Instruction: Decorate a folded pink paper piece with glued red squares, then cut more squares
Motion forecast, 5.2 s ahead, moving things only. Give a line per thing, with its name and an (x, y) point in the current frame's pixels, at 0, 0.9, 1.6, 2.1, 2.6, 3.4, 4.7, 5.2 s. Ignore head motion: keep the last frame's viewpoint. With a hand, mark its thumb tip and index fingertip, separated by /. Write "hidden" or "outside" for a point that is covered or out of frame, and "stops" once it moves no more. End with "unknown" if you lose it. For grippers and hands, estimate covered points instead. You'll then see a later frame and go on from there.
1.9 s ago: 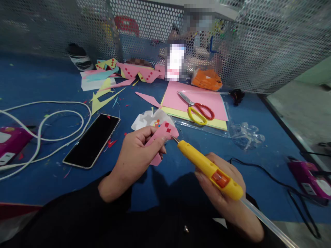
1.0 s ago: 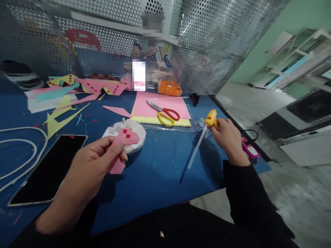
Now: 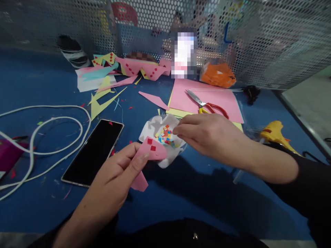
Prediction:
folded pink paper piece: (146, 157) hidden (143, 155) (141, 153) (139, 154) (147, 155) (199, 154) (201, 159)
right hand: (177, 134)/(177, 141) (170, 139)/(173, 146) (171, 137)/(168, 140) (176, 136)/(172, 138) (170, 136)/(164, 131) (187, 139)/(180, 131) (221, 154)/(221, 154) (217, 161)/(209, 153)

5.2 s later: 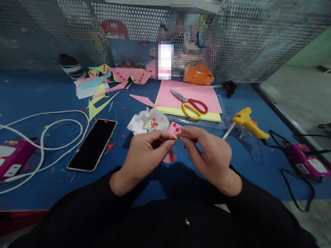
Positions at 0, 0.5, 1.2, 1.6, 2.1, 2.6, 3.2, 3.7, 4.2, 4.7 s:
left hand: (177, 141)/(178, 141) (176, 142)/(180, 146) (176, 142)/(178, 144) (174, 140)/(174, 141) (175, 140)/(169, 139) (179, 138)/(177, 145) (179, 140)/(174, 147) (176, 141)/(173, 148) stops
right hand: (183, 137)/(176, 132) (180, 144)/(171, 138) (181, 137)/(181, 138) (190, 131)/(190, 135) (186, 134)/(185, 138) (184, 137)/(184, 141) (181, 139)/(181, 143) (180, 140)/(180, 144) (180, 138)/(183, 132) (181, 140)/(184, 132)

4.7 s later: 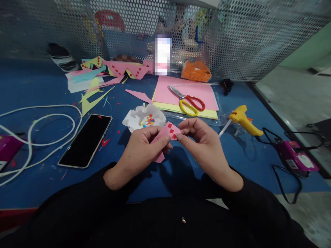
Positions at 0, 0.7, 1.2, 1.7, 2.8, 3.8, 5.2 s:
yellow hot glue gun: (243, 118) (243, 118) (243, 118) (243, 118) (240, 117) (195, 142) (170, 158)
folded pink paper piece: (165, 137) (168, 135) (169, 137) (170, 144) (153, 139) (149, 140) (145, 139)
small red paper square: (174, 136) (177, 135) (178, 137) hidden (160, 150) (155, 151) hidden
left hand: (174, 135)/(171, 145) (176, 132)/(171, 141) (174, 134)/(169, 147) (171, 143)/(171, 142) (140, 128)/(141, 129) (139, 134)/(142, 130) (139, 134)/(143, 138)
right hand: (177, 136)/(180, 128) (177, 134)/(181, 124) (190, 124)/(189, 114) (177, 139)/(172, 136) (240, 123)/(247, 129) (179, 149)/(172, 141) (157, 159)/(165, 159)

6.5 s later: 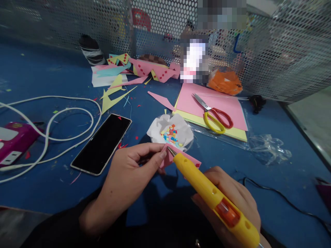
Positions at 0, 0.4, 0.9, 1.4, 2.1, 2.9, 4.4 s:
yellow hot glue gun: (215, 198) (214, 198) (215, 198) (216, 195) (260, 151) (272, 141) (280, 146)
folded pink paper piece: (176, 157) (176, 156) (176, 156) (175, 152) (181, 157) (181, 159) (188, 181)
small red paper square: hidden hidden hidden hidden (188, 171) (188, 173) (185, 192)
left hand: (170, 152)/(175, 151) (169, 152)/(175, 153) (170, 151)/(174, 151) (165, 151)/(171, 148) (167, 148)/(165, 144) (166, 150)/(166, 145) (174, 172)/(189, 169)
right hand: (191, 190)/(200, 193) (191, 189)/(201, 193) (192, 189)/(201, 193) (193, 188)/(202, 194) (247, 156)/(239, 149) (279, 151)/(273, 145) (181, 123)/(179, 129)

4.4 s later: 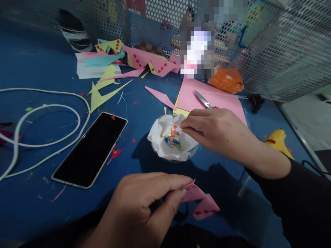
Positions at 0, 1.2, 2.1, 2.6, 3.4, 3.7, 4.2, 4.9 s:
folded pink paper piece: (201, 198) (198, 199) (193, 188) (189, 164) (203, 150) (201, 152) (203, 162) (202, 164)
small red paper square: (198, 213) (196, 213) (197, 207) (194, 184) hidden hidden (205, 190) (204, 187)
small red paper square: hidden hidden (179, 129) (204, 125) (200, 143) (197, 145) (196, 148) (194, 148)
left hand: (182, 186)/(200, 183) (182, 187)/(196, 181) (180, 175)/(192, 169) (179, 151)/(164, 146) (200, 143)/(193, 138) (197, 146)/(194, 145) (199, 148)/(195, 147) (197, 147)/(190, 145)
right hand: (185, 125)/(183, 131) (182, 129)/(180, 134) (187, 131)/(183, 132) (211, 129)/(209, 133) (206, 143)/(205, 149) (202, 146)/(201, 150) (203, 146)/(200, 153) (205, 145)/(203, 154)

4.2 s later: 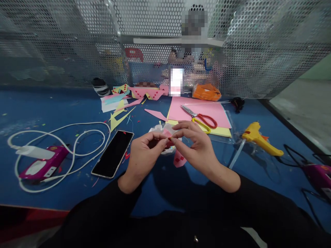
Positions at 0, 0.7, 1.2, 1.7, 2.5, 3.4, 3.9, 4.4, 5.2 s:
right hand: (174, 138)/(172, 142) (175, 137)/(174, 142) (181, 128)/(177, 132) (177, 134)/(175, 138) (176, 135)/(177, 139) (173, 138)/(174, 143) (174, 138)/(175, 142) (174, 138)/(176, 143) (173, 137)/(175, 140)

